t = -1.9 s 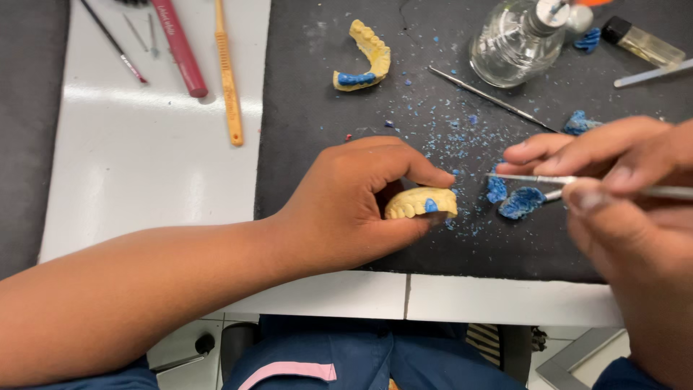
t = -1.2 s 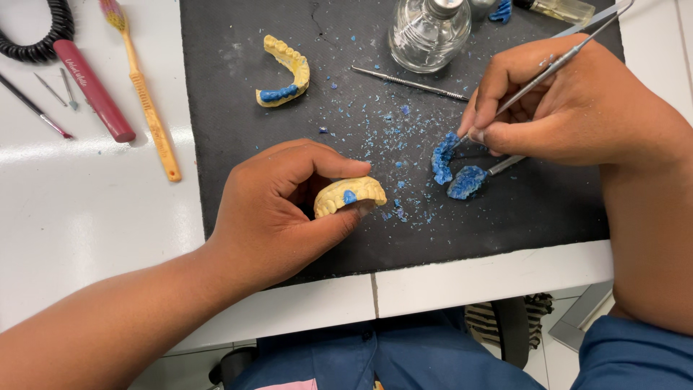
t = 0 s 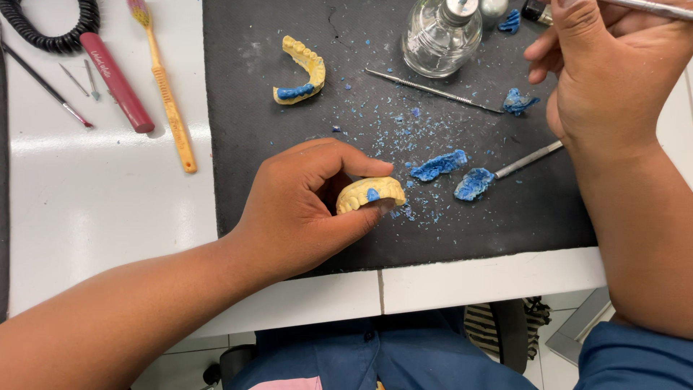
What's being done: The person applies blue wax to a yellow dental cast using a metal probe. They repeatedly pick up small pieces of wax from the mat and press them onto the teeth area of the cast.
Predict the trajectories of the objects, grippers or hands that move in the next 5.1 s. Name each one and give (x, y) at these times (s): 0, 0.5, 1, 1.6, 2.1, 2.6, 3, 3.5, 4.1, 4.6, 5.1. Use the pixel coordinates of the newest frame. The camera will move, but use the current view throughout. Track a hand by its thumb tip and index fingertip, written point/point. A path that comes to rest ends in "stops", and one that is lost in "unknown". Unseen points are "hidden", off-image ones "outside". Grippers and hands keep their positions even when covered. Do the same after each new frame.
yellow dental cast with one blue wax tooth: (370, 193) (359, 188) (357, 202) (360, 205) stops
metal probe with hooked tip: (650, 7) (569, 101) (486, 197) (487, 211) stops
left hand: (378, 211)/(383, 176) (374, 208)/(375, 168) (372, 222)/(371, 183) (374, 224)/(374, 185) (373, 223)/(373, 187) (371, 222)/(374, 185) (370, 222)/(374, 188) stops
right hand: (567, 13)/(556, 21) (549, 106)/(556, 92) (444, 200)/(456, 180) (441, 209)/(456, 194) (439, 213)/(454, 200) (440, 216)/(451, 204) (443, 214)/(454, 202) (445, 213)/(459, 201) (437, 211)/(452, 198) (442, 212)/(456, 199) (444, 214)/(458, 198)

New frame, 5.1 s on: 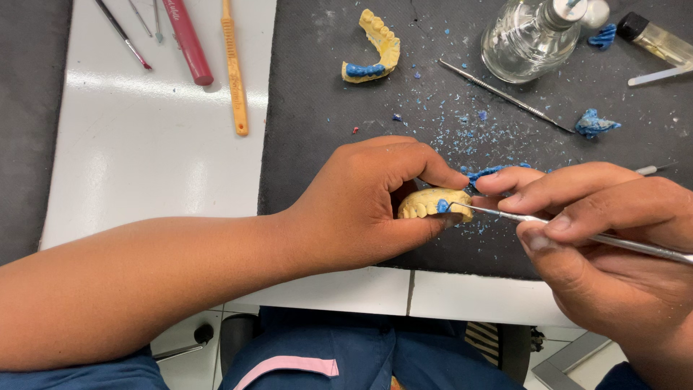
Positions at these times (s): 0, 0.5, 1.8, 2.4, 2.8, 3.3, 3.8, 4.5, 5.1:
metal probe with hooked tip: (593, 237) (593, 236) (648, 149) (644, 144) outside outside (669, 187) (604, 244) (602, 252)
left hand: (443, 224)/(458, 186) (441, 224)/(457, 186) (441, 214)/(458, 177) (442, 215)/(457, 179) (445, 216)/(459, 180) (455, 216)/(468, 183) (452, 213)/(460, 174) (450, 224)/(455, 183) (446, 226)/(456, 187)
right hand: (532, 226)/(567, 213) (532, 227)/(567, 214) (552, 168)/(556, 165) (550, 166)/(554, 165) (692, 74)/(677, 77) outside/(676, 46) (618, 182)/(654, 162) (535, 234)/(571, 224) (532, 240)/(567, 232)

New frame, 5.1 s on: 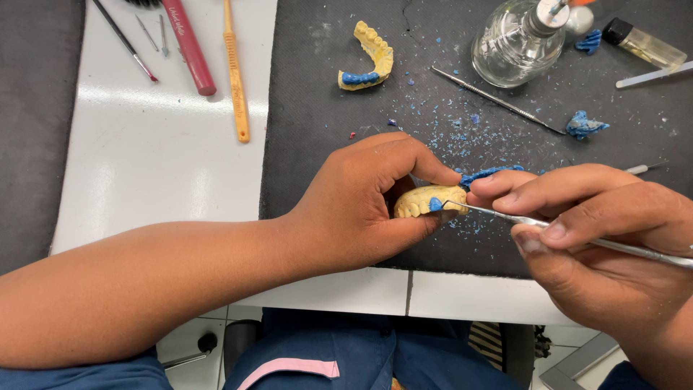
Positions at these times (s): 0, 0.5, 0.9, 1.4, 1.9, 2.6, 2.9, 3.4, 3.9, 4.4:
metal probe with hooked tip: (590, 241) (587, 239) (586, 237) (582, 236) (581, 239) (582, 241) (583, 241) (585, 239) (582, 236) (634, 156)
right hand: (524, 232)/(555, 222) (523, 231)/(556, 221) (521, 228)/(554, 217) (517, 228)/(544, 223) (516, 232)/(543, 229) (518, 232)/(546, 228) (522, 231)/(549, 224) (525, 232)/(553, 221) (525, 228)/(556, 220) (552, 174)/(553, 169)

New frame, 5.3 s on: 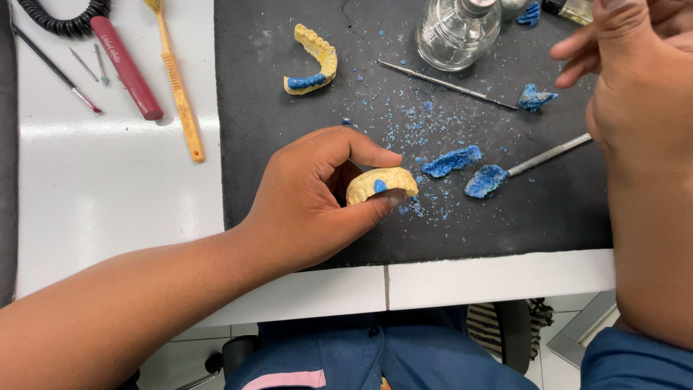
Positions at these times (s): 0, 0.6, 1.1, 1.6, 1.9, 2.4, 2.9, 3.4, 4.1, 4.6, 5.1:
yellow dental cast with one blue wax tooth: (381, 183) (376, 183) (371, 194) (371, 195) (372, 196) (371, 198) (374, 200) stops
metal probe with hooked tip: (585, 78) (602, 43) (500, 210) (502, 216) (502, 219) (502, 216) (502, 213) (500, 216) (499, 210) (502, 211) (502, 216)
left hand: (395, 203)/(391, 170) (393, 202)/(388, 169) (389, 213)/(381, 178) (389, 213)/(380, 178) (390, 214)/(383, 178) (388, 216)/(381, 180) (388, 218)/(385, 182) stops
right hand: (612, 8)/(585, 23) (576, 62)/(575, 44) (458, 209)/(482, 195) (455, 214)/(477, 199) (455, 217)/(478, 202) (460, 214)/(482, 196) (459, 210)/(480, 194) (455, 214)/(479, 196) (462, 209)/(483, 190) (465, 207)/(486, 191) (465, 212)/(483, 197)

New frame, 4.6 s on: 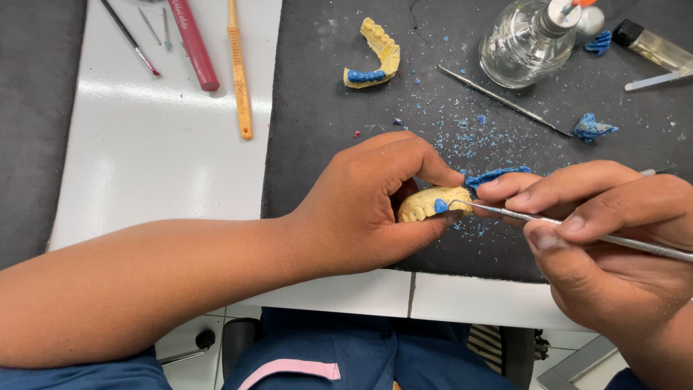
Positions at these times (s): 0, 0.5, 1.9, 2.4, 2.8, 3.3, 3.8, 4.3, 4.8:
yellow dental cast with one blue wax tooth: (434, 203) (435, 205) (441, 190) (431, 195) (432, 196) (432, 199) stops
metal probe with hooked tip: (587, 234) (586, 238) outside (581, 244) (576, 252) (576, 258) (577, 259) stops
left hand: (444, 223)/(450, 183) (445, 226)/(451, 185) (455, 209)/(456, 174) (450, 215)/(439, 181) (449, 218)/(438, 184) (451, 219)/(444, 182) (449, 219)/(445, 182) (451, 221)/(447, 186) (453, 223)/(446, 186)
right hand: (539, 222)/(574, 210) (539, 227)/(571, 216) outside (527, 229)/(568, 222) (521, 240)/(560, 233) (518, 249)/(554, 241) (519, 249)/(560, 236) (521, 246)/(564, 237) (528, 242)/(574, 229)

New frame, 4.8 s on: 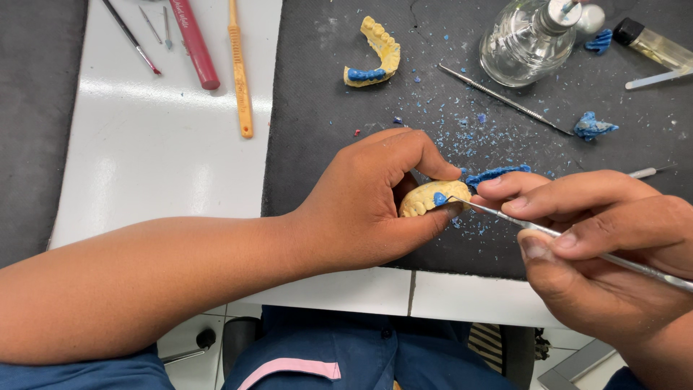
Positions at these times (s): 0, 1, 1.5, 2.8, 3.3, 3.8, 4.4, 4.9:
yellow dental cast with one blue wax tooth: (435, 196) (436, 172) (439, 174) (448, 139) (445, 184) (427, 189) (408, 180) (423, 167)
metal probe with hooked tip: (581, 248) (647, 145) (652, 147) outside outside outside outside outside
left hand: (454, 218)/(447, 181) (452, 188)/(447, 156) (454, 192)/(449, 160) (465, 155)/(454, 120) (456, 206)/(461, 164) (437, 209)/(446, 171) (419, 204)/(430, 163) (436, 186)/(442, 148)
right hand: (528, 236)/(575, 221) (557, 163)/(567, 156) (562, 163)/(575, 158) outside outside outside outside outside

